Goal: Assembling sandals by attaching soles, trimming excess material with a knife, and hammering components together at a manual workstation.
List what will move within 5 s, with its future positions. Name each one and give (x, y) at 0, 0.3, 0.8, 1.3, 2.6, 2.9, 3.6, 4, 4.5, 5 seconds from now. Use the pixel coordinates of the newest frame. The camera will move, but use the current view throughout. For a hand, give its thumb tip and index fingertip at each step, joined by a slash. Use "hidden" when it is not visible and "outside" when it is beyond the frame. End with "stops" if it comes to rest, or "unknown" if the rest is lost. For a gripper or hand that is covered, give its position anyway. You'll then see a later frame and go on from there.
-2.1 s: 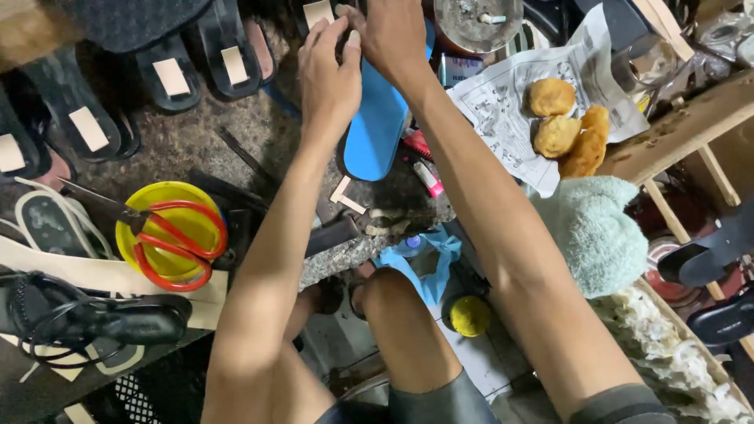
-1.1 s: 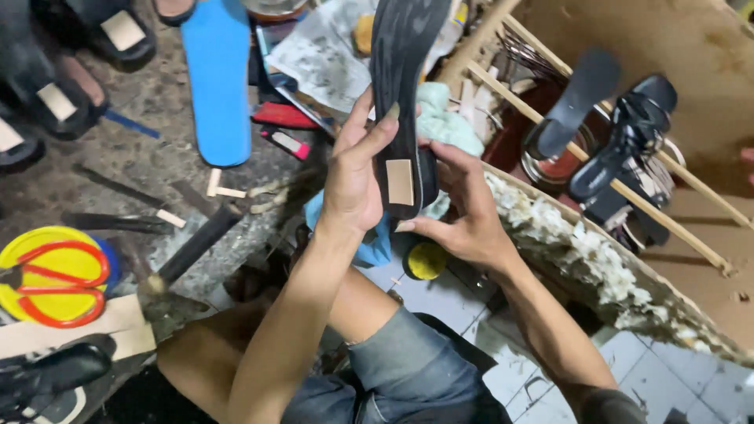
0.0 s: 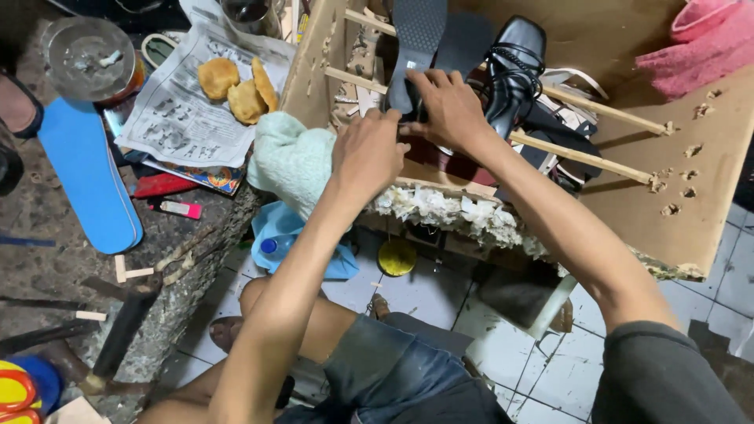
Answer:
black heeled sole: outside outside outside outside hidden (11, 169) (334, 132) (374, 42) (363, 34) (362, 38)
black heeled sole: (462, 49) (455, 62) (456, 62) (455, 56) (449, 75) stops
left hand: (399, 144)/(397, 122) (401, 120)/(411, 87) (400, 102)/(405, 83) (405, 106)/(404, 74) outside outside (288, 157)/(292, 136) (344, 127)/(339, 114) (347, 127)/(340, 132) (287, 118)/(290, 92)
right hand: (404, 126)/(410, 72) (421, 141)/(435, 97) (427, 135)/(431, 94) (423, 129)/(428, 86) unknown

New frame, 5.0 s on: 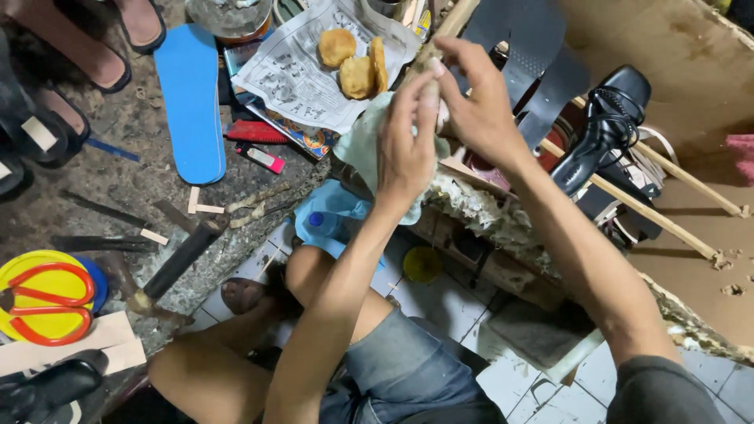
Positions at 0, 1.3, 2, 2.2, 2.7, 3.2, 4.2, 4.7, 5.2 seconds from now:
black strappy sandal with pink underside: (602, 130) (602, 130) (602, 130) (602, 130) (602, 130) (602, 130) (601, 139) (588, 143) (560, 148)
black strappy sandal with pink underside: (139, 21) hidden (234, 92) (385, 102) (674, 144) (679, 155) (680, 173) (681, 173) (679, 167)
black strappy sandal with pink underside: (73, 45) (83, 60) (122, 130) (284, 126) (642, 133) (680, 130) outside outside outside
left hand: (427, 101)/(429, 78) (111, 68)/(63, 53) (247, 175)/(207, 172) (377, 213)/(333, 188) (611, 209)/(578, 168) (652, 193)/(610, 157) (604, 203)/(597, 193) (589, 201)/(582, 181) (544, 142)/(554, 115)
right hand: (433, 70)/(433, 45) (107, 32)/(110, 14) (278, 154)/(285, 132) (413, 191)/(427, 160) (686, 203)/(708, 188) (622, 223)/(656, 197) (693, 204)/(742, 210) (649, 166)/(677, 159) (642, 129)/(639, 100)

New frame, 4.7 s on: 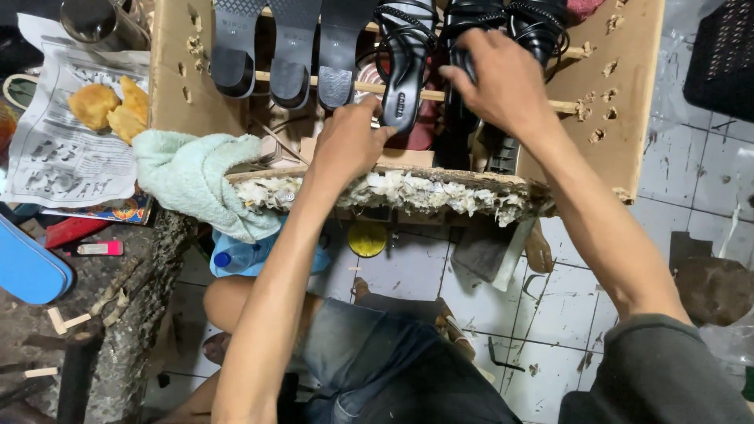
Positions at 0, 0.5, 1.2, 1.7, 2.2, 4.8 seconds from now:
black heeled sole: (341, 49) (342, 33) (341, 41) stops
black strappy sandal with pink underside: (405, 61) (398, 74) (386, 77) (383, 77) (382, 75) (403, 51)
left hand: (394, 134)/(384, 115) (342, 91)/(337, 60) (328, 99)/(335, 69) (334, 95)/(334, 73) stops
right hand: (441, 66)/(464, 45) (421, 31)/(398, 4) (394, 38)/(393, 48) (391, 38)/(386, 42) (390, 38)/(389, 46) (430, 1)/(434, 4)

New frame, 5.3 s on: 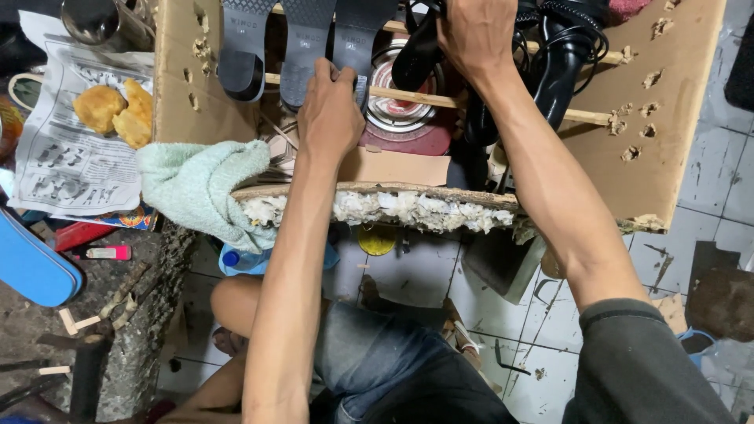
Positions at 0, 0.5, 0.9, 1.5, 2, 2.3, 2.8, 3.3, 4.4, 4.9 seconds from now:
black strappy sandal with pink underside: (422, 47) (385, 58) (224, 423) outside outside outside outside outside outside outside
hammer with black handle: (88, 383) (88, 383) (88, 383) (88, 383) outside (227, 390) (259, 390) (252, 396) (316, 381) (283, 405)
left hand: (345, 106)/(351, 83) (288, 153)/(270, 105) outside outside outside outside/(234, 414) outside/(238, 415) outside/(251, 422) outside/(246, 422) outside
right hand: (453, 1)/outside (426, 6)/(447, 7) (211, 374)/(217, 355) outside outside (205, 423)/(208, 421) outside/(250, 400) (236, 419)/(237, 417) (309, 407)/(331, 421) outside

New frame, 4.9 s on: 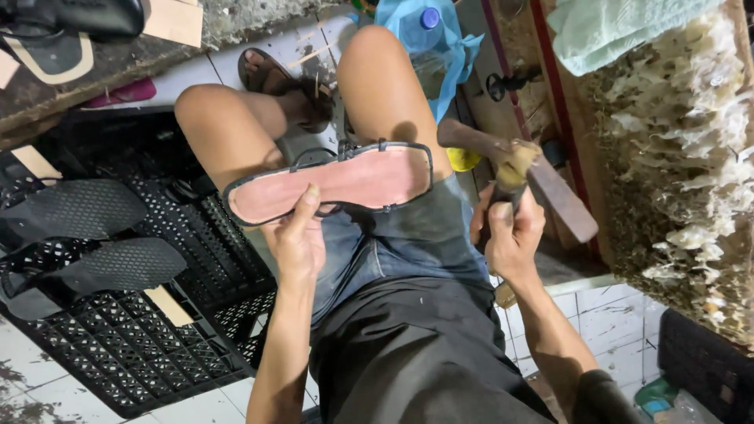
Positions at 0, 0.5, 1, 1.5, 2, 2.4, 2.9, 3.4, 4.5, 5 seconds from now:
black strappy sandal with pink underside: (330, 185) (337, 188) (336, 187) (345, 187) (342, 179) (336, 186) (330, 172) (325, 172) (338, 178) (346, 179)
hammer with black handle: (508, 194) (482, 194) (486, 211) (488, 226) (466, 257) (416, 177) outside outside stops
small beige strip: outside outside outside outside outside outside outside hidden (316, 186) (323, 181)
left hand: (314, 192)/(288, 174) (314, 198)/(297, 189) (320, 200)/(305, 193) (320, 195)/(304, 191) (322, 192)/(301, 185) (314, 194)/(293, 186) (287, 182)/(267, 161) (283, 178)/(262, 160) (299, 207)/(280, 180) (308, 184)/(287, 182)
right hand: (496, 199)/(475, 203) (474, 196)/(467, 224) (478, 212)/(469, 237) (489, 229)/(461, 253) (445, 260)/(439, 270) (397, 188)/(408, 168) outside unknown

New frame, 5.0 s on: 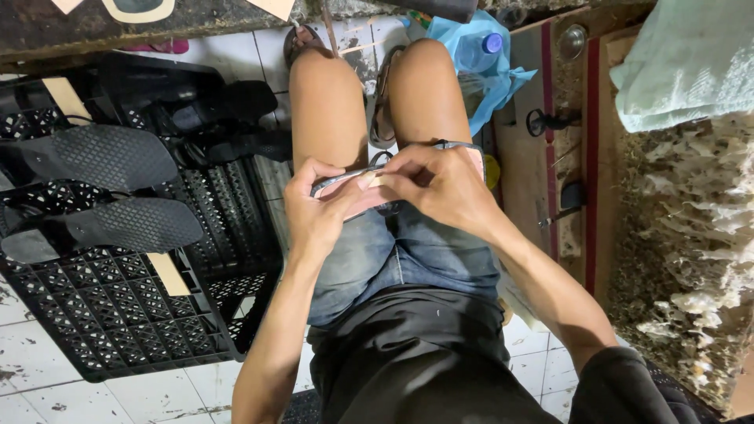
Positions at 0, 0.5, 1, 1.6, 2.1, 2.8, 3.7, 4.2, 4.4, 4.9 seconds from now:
black strappy sandal with pink underside: (395, 183) (396, 185) (402, 176) (403, 170) (412, 164) (412, 164) (409, 169) (404, 188) (404, 190) (405, 184)
small beige strip: hidden hidden hidden hidden outside outside (457, 188) (386, 218) (382, 210) (382, 204)
left hand: (362, 181)/(339, 173) (366, 181)/(343, 172) (362, 173)/(341, 165) (350, 129)/(334, 119) outside outside (355, 158)/(326, 135) (365, 198)/(347, 176) (368, 204)/(349, 179) (378, 208)/(347, 178)
right hand: (388, 179)/(382, 171) (389, 179)/(402, 175) outside outside outside outside (463, 210)/(474, 190) (406, 219)/(403, 210) (401, 209)/(399, 203) (398, 204)/(400, 199)

